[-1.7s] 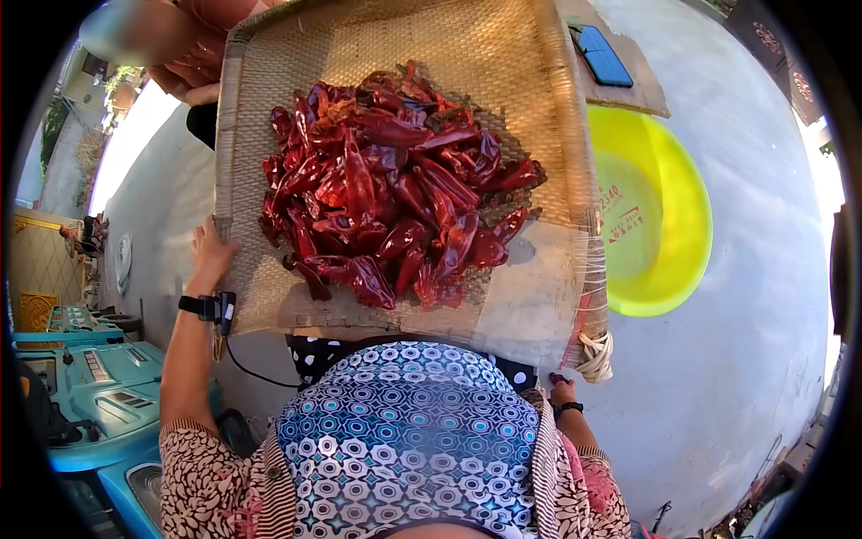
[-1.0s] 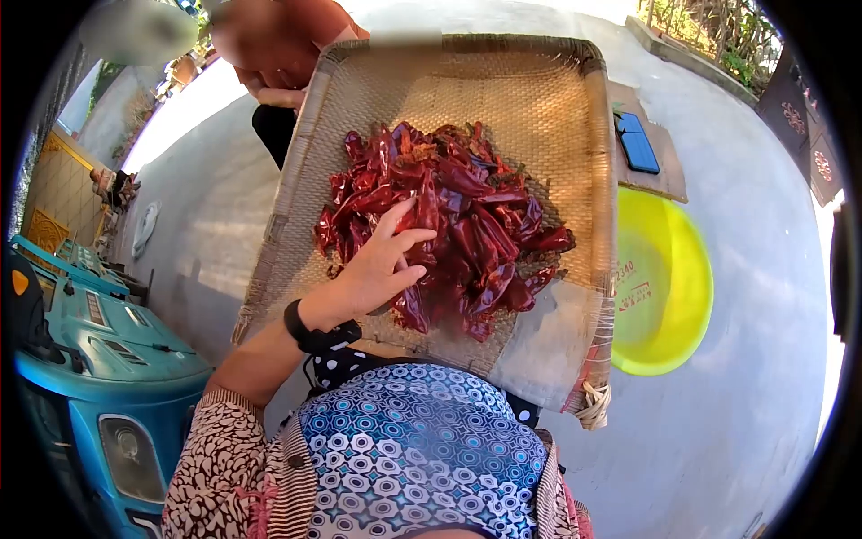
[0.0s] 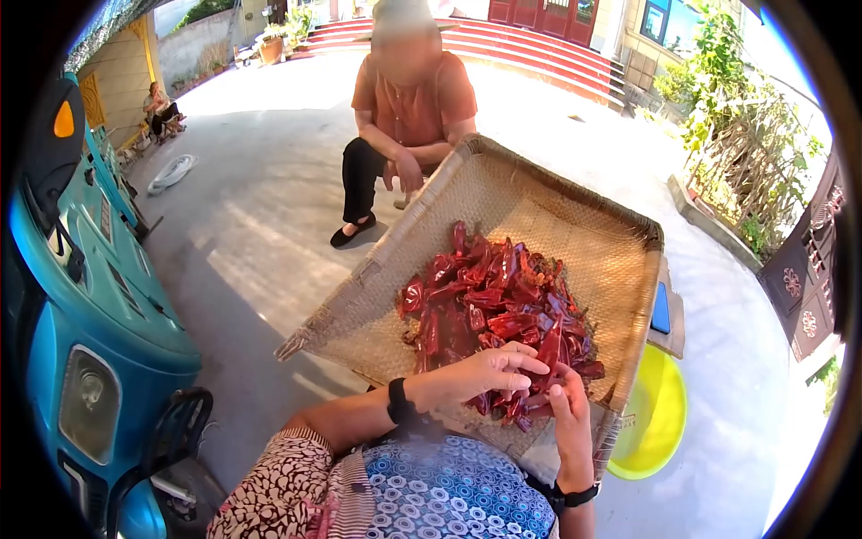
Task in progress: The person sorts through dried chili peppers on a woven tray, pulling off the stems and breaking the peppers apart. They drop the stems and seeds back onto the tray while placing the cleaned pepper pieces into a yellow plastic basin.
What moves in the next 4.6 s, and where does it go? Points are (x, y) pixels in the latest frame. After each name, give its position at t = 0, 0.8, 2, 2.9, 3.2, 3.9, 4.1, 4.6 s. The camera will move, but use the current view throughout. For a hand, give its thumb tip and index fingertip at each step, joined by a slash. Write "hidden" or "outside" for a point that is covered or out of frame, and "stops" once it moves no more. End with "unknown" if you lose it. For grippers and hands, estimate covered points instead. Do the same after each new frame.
tapered dried red chili: (548, 353) (642, 373) hidden hidden hidden hidden hidden hidden
dried red chili: hidden hidden hidden (495, 360) (613, 372) hidden hidden hidden
wide dried red chili: hidden hidden hidden hidden hidden (517, 379) (602, 366) hidden
left hand: (523, 382)/(543, 371) (497, 314)/(502, 295) (483, 322)/(485, 305) (483, 344)/(485, 336) (483, 332)/(481, 319) (492, 351)/(495, 337) (450, 304)/(450, 281) (479, 329)/(488, 307)
right hand: (556, 386)/(551, 373) (644, 379)/(629, 370) (614, 387)/(605, 383) (510, 377)/(505, 374) (620, 386)/(607, 380) (539, 385)/(532, 392) (609, 384)/(598, 384) (581, 376)/(571, 365)

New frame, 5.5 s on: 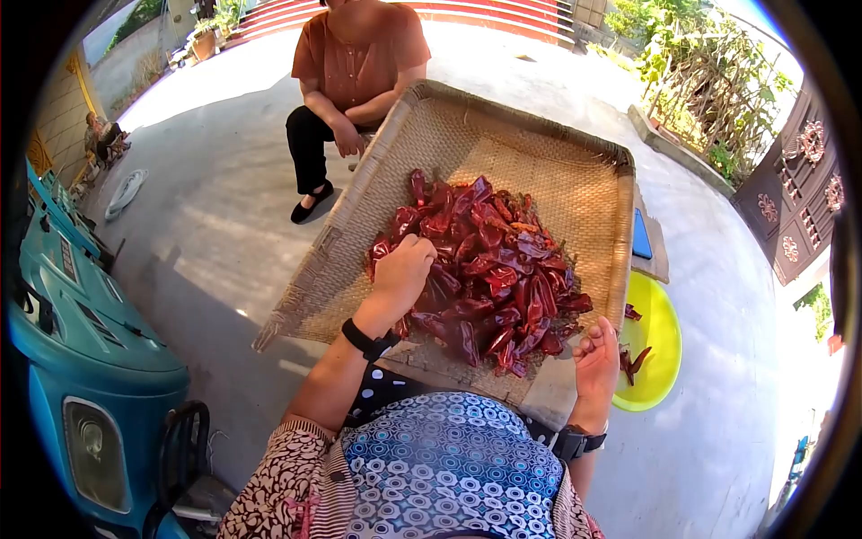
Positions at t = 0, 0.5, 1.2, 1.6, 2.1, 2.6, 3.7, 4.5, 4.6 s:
dried red chili: hidden hidden hidden (489, 309) (644, 351) hidden hidden hidden hidden
left hand: (428, 258)/(431, 256) (403, 291)/(418, 282) (439, 301)/(441, 291) (470, 319)/(478, 295) (479, 314)/(475, 307) (453, 299)/(459, 286) (445, 326)/(448, 314) (447, 350)/(450, 340) (449, 348)/(451, 341)
right hand: (613, 331)/(603, 322) (526, 331)/(520, 326) (504, 325)/(502, 309) (509, 312)/(503, 307) (604, 317)/(588, 309) (569, 312)/(552, 321) (548, 323)/(545, 320) (493, 353)/(495, 339) (494, 353)/(495, 338)

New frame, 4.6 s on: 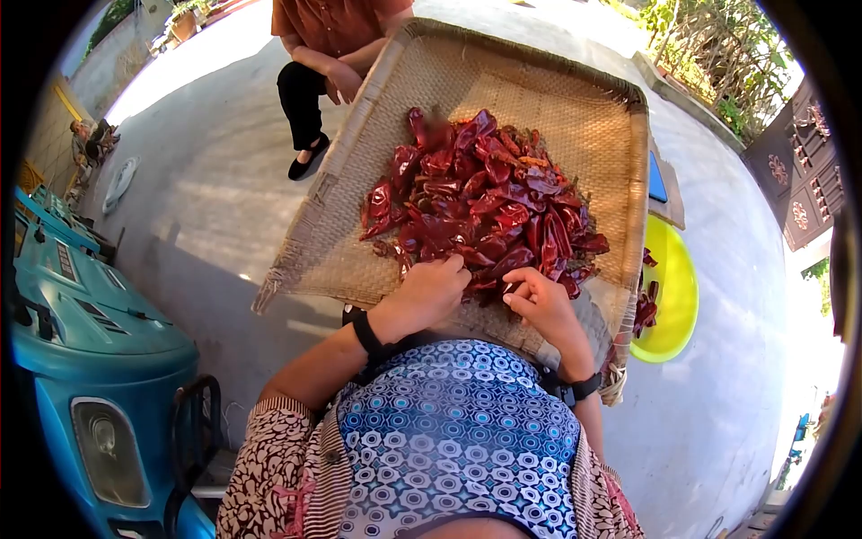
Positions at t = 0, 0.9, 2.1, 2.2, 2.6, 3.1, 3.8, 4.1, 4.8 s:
dried red chili: hidden hidden (448, 274) (466, 291) (570, 263) hidden hidden hidden hidden
dried red chili: hidden hidden hidden hidden hidden (468, 263) (663, 271) hidden hidden
left hand: (459, 293)/(460, 286) (438, 277)/(439, 265) (434, 283)/(427, 273) (449, 292)/(445, 283) (429, 255)/(427, 228) (444, 264)/(443, 255) (450, 246)/(461, 228) (477, 260)/(486, 235) (494, 267)/(497, 265)
right hand: (508, 297)/(508, 280) (609, 268)/(597, 255) (531, 286)/(525, 264) (514, 301)/(509, 272) (576, 278)/(566, 280) (527, 280)/(521, 267) (651, 281)/(634, 268) (565, 279)/(556, 264) (507, 302)/(505, 310)

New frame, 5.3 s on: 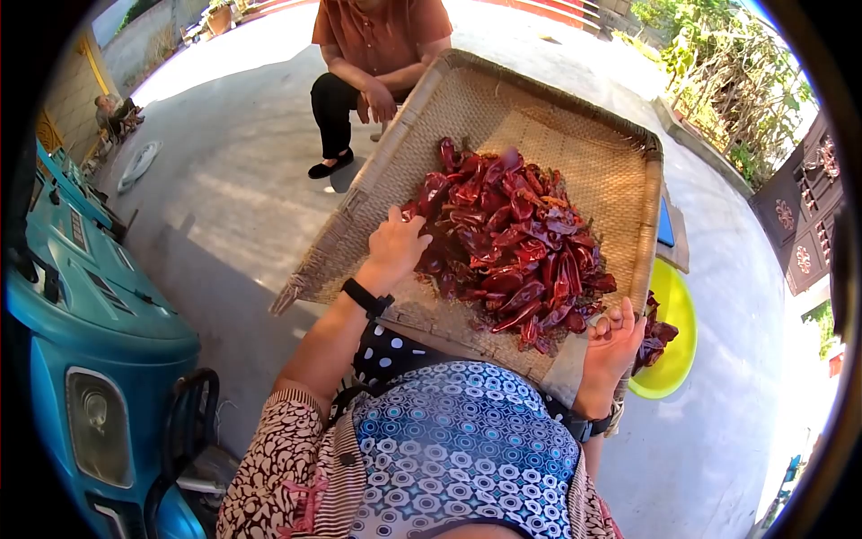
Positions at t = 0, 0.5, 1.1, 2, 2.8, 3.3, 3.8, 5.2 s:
plump dried red chili: (409, 213) (492, 278) (558, 307) hidden hidden hidden hidden hidden
left hand: (426, 239)/(420, 223) (474, 292)/(475, 263) (513, 310)/(519, 280) (514, 296)/(510, 283) (525, 294)/(523, 292) (520, 332)/(530, 317) (519, 317)/(521, 312) (525, 343)/(556, 327)
right hand: (640, 314)/(624, 301) (564, 312)/(559, 297) (579, 310)/(568, 313) (554, 323)/(553, 306) (543, 326)/(536, 334) (608, 314)/(603, 303) (566, 316)/(565, 312) (641, 322)/(631, 313)

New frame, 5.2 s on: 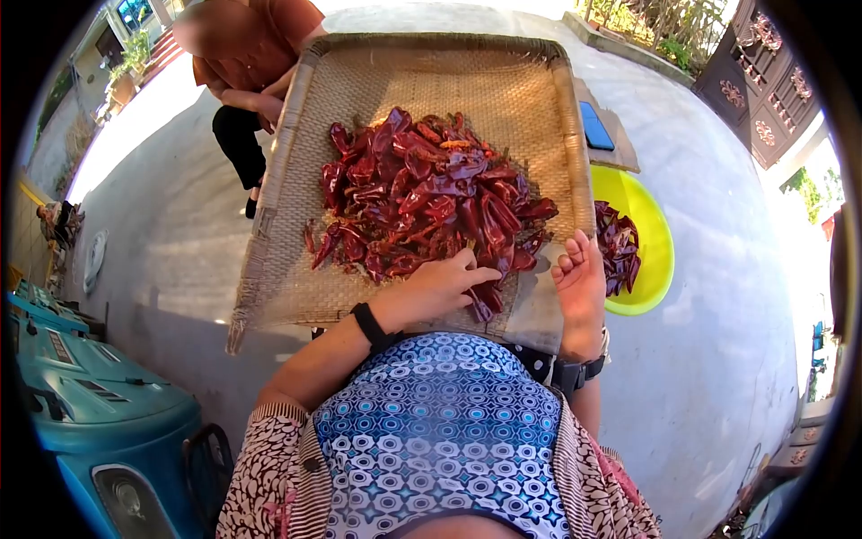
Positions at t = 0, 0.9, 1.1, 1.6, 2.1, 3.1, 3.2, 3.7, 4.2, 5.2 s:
dried red chili: (488, 294) (543, 260) hidden hidden hidden hidden hidden hidden hidden hidden
slender dried red chili: hidden (464, 255) (465, 261) (485, 286) hidden hidden hidden hidden hidden hidden
dried red chili: hidden hidden hidden hidden hidden (442, 210) (446, 215) (469, 286) (599, 218) hidden
dried red chili: hidden hidden hidden hidden hidden hidden hidden (464, 248) (468, 251) (565, 220)
left hand: (467, 301)/(495, 274) (452, 273)/(451, 261) (453, 275)/(449, 268) (475, 300)/(478, 284) (461, 291)/(472, 279) (430, 234)/(437, 208) (426, 236)/(430, 213) (467, 277)/(468, 270) (472, 264)/(470, 234) (462, 287)/(467, 266)
right hand: (591, 240)/(577, 233) (550, 260)/(547, 264) (588, 242)/(575, 239) (508, 283)/(505, 290) (568, 249)/(559, 243) (553, 251)/(543, 243) (531, 256)/(523, 248) (473, 290)/(472, 287) (614, 240)/(590, 238) (571, 244)/(558, 245)

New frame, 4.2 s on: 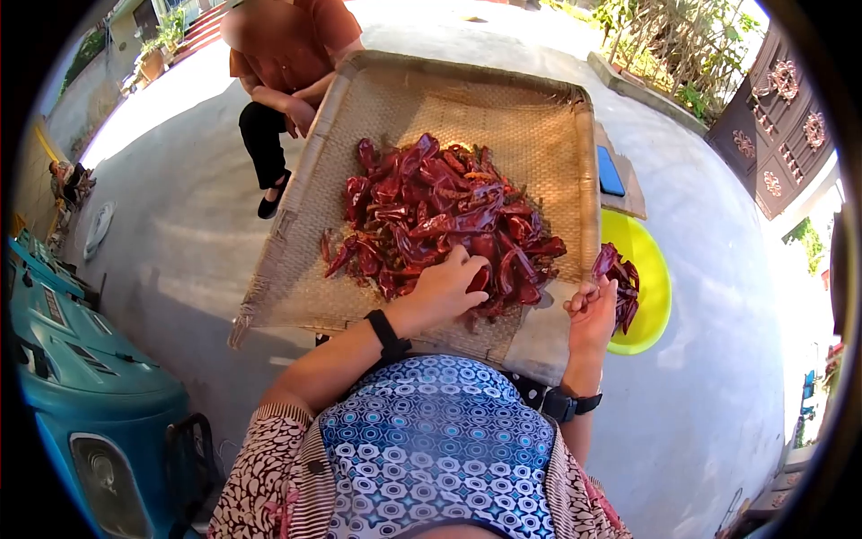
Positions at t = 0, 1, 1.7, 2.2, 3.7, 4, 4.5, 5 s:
dried red chili: (481, 279) (574, 260) hidden hidden hidden hidden hidden hidden
wide dried red chili: hidden (484, 255) (484, 255) (484, 255) (574, 266) hidden hidden hidden
dried red chili: hidden hidden hidden hidden (489, 268) (491, 263) (511, 301) hidden
left hand: (482, 292)/(484, 263) (470, 313)/(477, 293) (456, 296)/(451, 280) (473, 308)/(475, 294) (483, 281)/(492, 254) (484, 275)/(490, 253) (497, 293)/(497, 277) (492, 326)/(497, 318)
right hand: (617, 282)/(595, 278) (577, 282)/(564, 282) (490, 310)/(491, 294) (496, 293)/(491, 297) (584, 281)/(575, 280) (553, 293)/(549, 283) (520, 321)/(518, 328) (531, 308)/(537, 282)

